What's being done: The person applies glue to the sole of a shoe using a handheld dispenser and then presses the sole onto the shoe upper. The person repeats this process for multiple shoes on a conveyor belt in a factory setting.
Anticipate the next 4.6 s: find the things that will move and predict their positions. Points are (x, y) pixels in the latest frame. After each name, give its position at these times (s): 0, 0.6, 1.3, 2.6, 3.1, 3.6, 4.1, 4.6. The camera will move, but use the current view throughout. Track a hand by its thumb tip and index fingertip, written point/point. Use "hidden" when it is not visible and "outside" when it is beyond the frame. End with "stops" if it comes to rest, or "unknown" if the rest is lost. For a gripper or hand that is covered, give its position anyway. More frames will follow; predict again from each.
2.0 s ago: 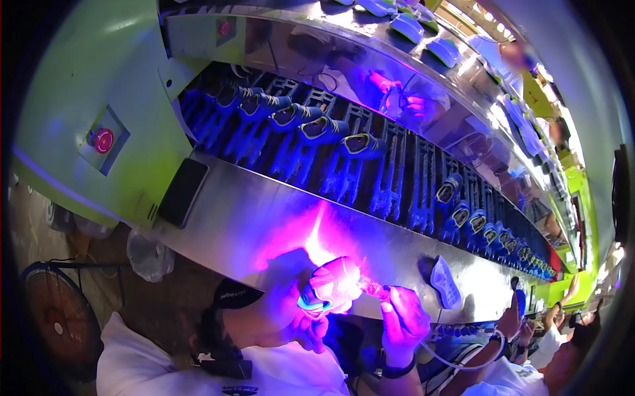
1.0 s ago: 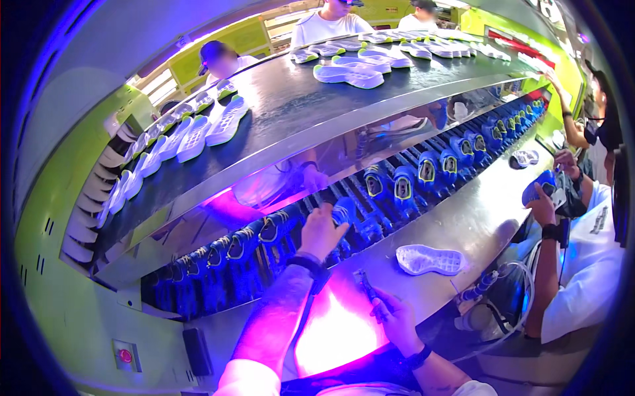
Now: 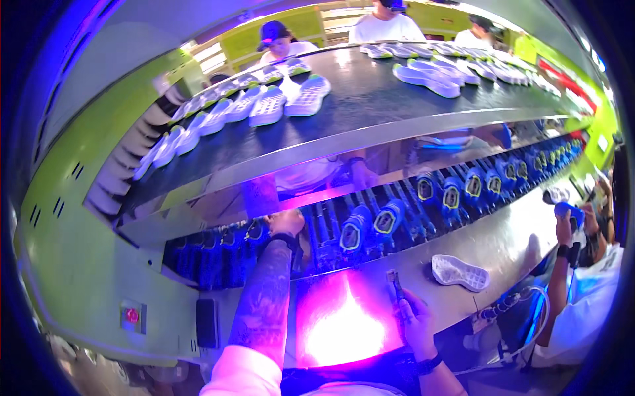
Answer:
glue brush dispenser with hose: (397, 289) (335, 313) (315, 327) (317, 344) (316, 353) (315, 348) (305, 346) (305, 341)
blue shoe upper with yellow trim: (292, 250) (281, 311) (310, 354) (301, 351) (299, 334) (304, 333) (298, 348) (293, 348)
left hand: (308, 213)/(295, 206) (286, 334)/(257, 306) (275, 369)/(279, 366) (262, 361)/(262, 359) (255, 342)/(257, 331) (257, 340)/(252, 317) (257, 364)/(256, 328) (258, 370)/(253, 335)
right hand: (401, 301)/(401, 292) (340, 325)/(341, 310) (326, 340)/(325, 323) (323, 360)/(326, 347) (325, 372)/(325, 356) (326, 364)/(323, 350) (318, 357)/(313, 346) (313, 358)/(313, 340)

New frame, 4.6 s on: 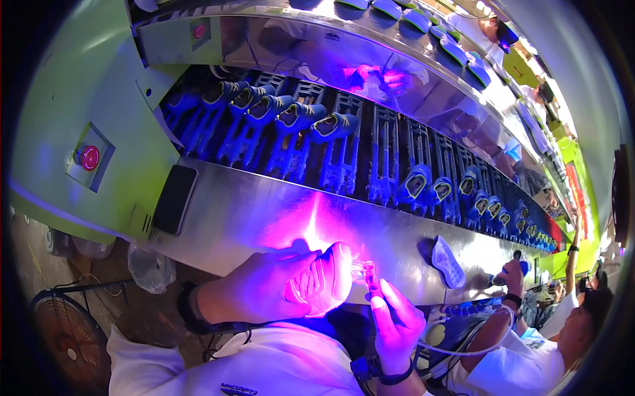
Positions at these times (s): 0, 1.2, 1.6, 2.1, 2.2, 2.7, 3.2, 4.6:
glue brush dispenser with hose: (372, 279) (345, 288) (346, 281) (342, 271) (343, 272) (341, 274) (333, 260) (365, 244)
blue shoe upper with yellow trim: (322, 279) (297, 257) (291, 246) (292, 261) (293, 265) (296, 273) (290, 245) (380, 169)
left hand: (312, 310)/(319, 258) (291, 272)/(284, 214) (277, 242)/(267, 217) (263, 238)/(290, 254) (264, 243)/(291, 262) (281, 273)/(290, 307) (275, 240)/(305, 245) (341, 134)/(335, 133)
right hand: (377, 302)/(385, 281) (353, 306)/(357, 292) (356, 302)/(360, 285) (365, 287)/(365, 275) (365, 290)/(367, 273) (349, 286)/(354, 274) (338, 276)/(339, 262) (363, 257)/(367, 246)

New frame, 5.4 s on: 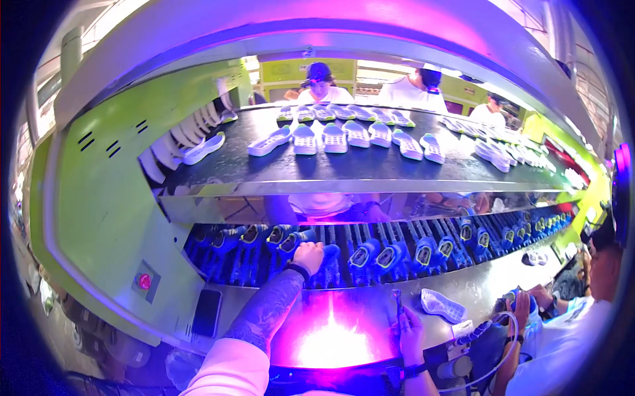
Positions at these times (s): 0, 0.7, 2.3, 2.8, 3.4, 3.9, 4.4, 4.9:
glue brush dispenser with hose: (399, 306) (333, 338) (332, 348) (332, 346) (327, 338) (320, 338) (316, 356) (306, 343)
blue shoe upper with yellow trim: (304, 241) (293, 335) (287, 332) (279, 322) (275, 335) (273, 335) (273, 331) (263, 327)
left hand: (314, 258)/(315, 250) (297, 342)/(292, 326) (277, 337)/(286, 332) (274, 323)/(283, 307) (274, 354)/(283, 321) (272, 360)/(277, 324) (272, 349)/(273, 316) (263, 343)/(258, 306)
right hand: (400, 316)/(402, 308) (338, 346)/(339, 333) (339, 360)/(341, 345) (337, 359)/(342, 346) (335, 348)/(334, 334) (326, 352)/(326, 336) (319, 364)/(324, 351) (313, 354)/(315, 340)

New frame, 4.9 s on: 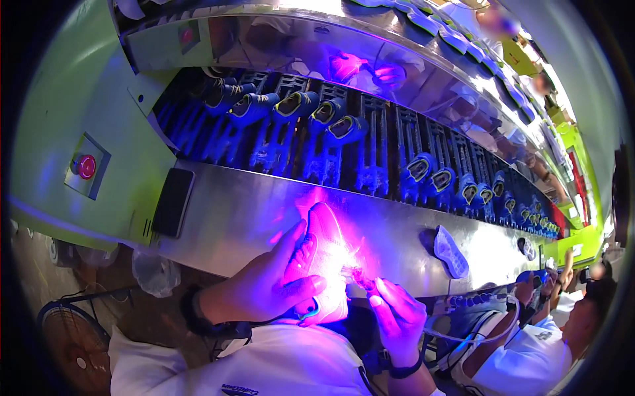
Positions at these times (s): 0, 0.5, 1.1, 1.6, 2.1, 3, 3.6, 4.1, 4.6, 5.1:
glue brush dispenser with hose: (365, 283) (363, 278) (355, 269) (350, 261) (347, 260) (354, 241) (376, 243) (371, 242) (368, 238) (273, 225)
blue shoe upper with yellow trim: (320, 263) (309, 243) (296, 235) (296, 244) (300, 260) (317, 206) (392, 166) stops
blue shoe upper with yellow trim: (346, 129) (346, 129) (346, 129) (346, 129) (346, 129) (346, 129) (353, 143) (358, 156) stops
blue shoe upper with yellow trim: (327, 112) (327, 112) (327, 112) (327, 112) (327, 112) (327, 112) hidden hidden (310, 126) (212, 210)
left hand: (316, 289)/(303, 221) (295, 249)/(286, 214) (288, 251)/(269, 196) (279, 250)/(282, 232) (278, 252)/(303, 271) (303, 185)/(316, 174) (389, 147)/(376, 138) (358, 161)/(348, 149) (309, 137)/(306, 112) (235, 252)/(214, 199)
right hand: (373, 300)/(378, 282) (375, 298)/(378, 278) (370, 289)/(371, 270) (369, 284)/(372, 267) (371, 278)/(371, 263) (358, 254)/(362, 240) (376, 254)/(378, 242) (370, 255)/(374, 242) (366, 253)/(369, 241) (278, 251)/(282, 233)

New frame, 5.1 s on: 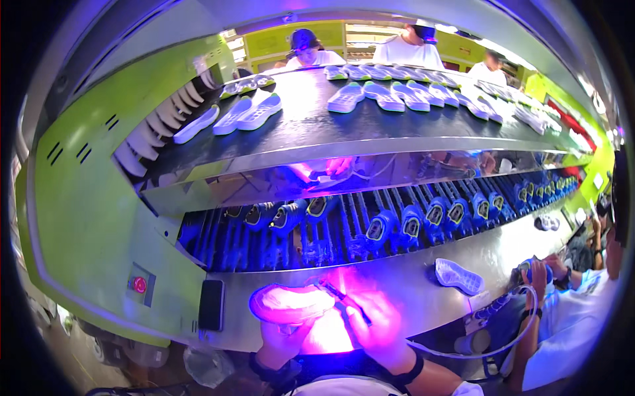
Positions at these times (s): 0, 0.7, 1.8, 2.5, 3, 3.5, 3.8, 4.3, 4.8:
glue brush dispenser with hose: (342, 298) (351, 300) (348, 324) (353, 334) (350, 327) (345, 325) (345, 345) (330, 335) (330, 334)
blue shoe upper with yellow trim: (292, 302) (317, 338) (307, 333) (304, 316) (293, 330) (296, 331) (291, 328) (281, 324) (279, 314)
left hand: (316, 328)/(289, 294) (309, 343)/(315, 341) (292, 341)/(302, 339) (292, 323)/(297, 298) (285, 345)/(295, 309) (293, 359)/(295, 316) (290, 352)/(296, 320) (284, 341)/(265, 293) (270, 314)/(264, 293)
right hand: (351, 314)/(351, 301) (362, 314)/(363, 296) (353, 343)/(357, 329) (360, 346)/(363, 332) (362, 336)/(360, 325) (351, 341)/(353, 322) (350, 356)/(355, 342) (338, 347)/(339, 333) (340, 347)/(339, 333)

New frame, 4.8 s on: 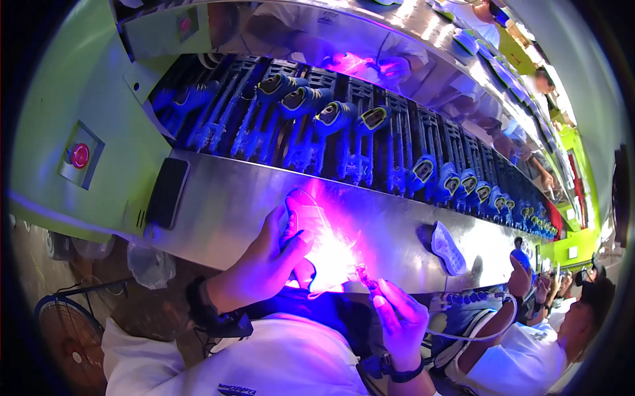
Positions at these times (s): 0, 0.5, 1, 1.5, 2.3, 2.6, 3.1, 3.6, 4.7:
glue brush dispenser with hose: (368, 280) (363, 259) (362, 264) (351, 266) (384, 237) (385, 237) (385, 235) (314, 231) (306, 264)
blue shoe upper with yellow trim: (316, 244) (310, 251) (310, 263) (308, 256) (397, 162) stops
blue shoe upper with yellow trim: (373, 119) (373, 119) (373, 119) (373, 119) (377, 130) (378, 132) (365, 145) stops
blue shoe upper with yellow trim: (334, 116) (334, 116) (334, 116) (334, 116) (334, 116) (334, 116) (344, 114) (262, 230) (243, 265)
left hand: (303, 241)/(290, 205) (281, 228)/(301, 237) (285, 248)/(313, 286) (291, 242)/(319, 258) (383, 127)/(382, 109) (365, 144)/(373, 122) (335, 124)/(331, 100) (272, 246)/(257, 199) (231, 270)/(244, 270)
right hand: (377, 300)/(381, 281) (388, 281)/(389, 267) (372, 279)/(377, 264) (357, 276)/(359, 259) (385, 249)/(386, 237) (384, 253)/(386, 241) (384, 248)/(386, 236) (317, 253)/(326, 232) (307, 292)/(317, 271)

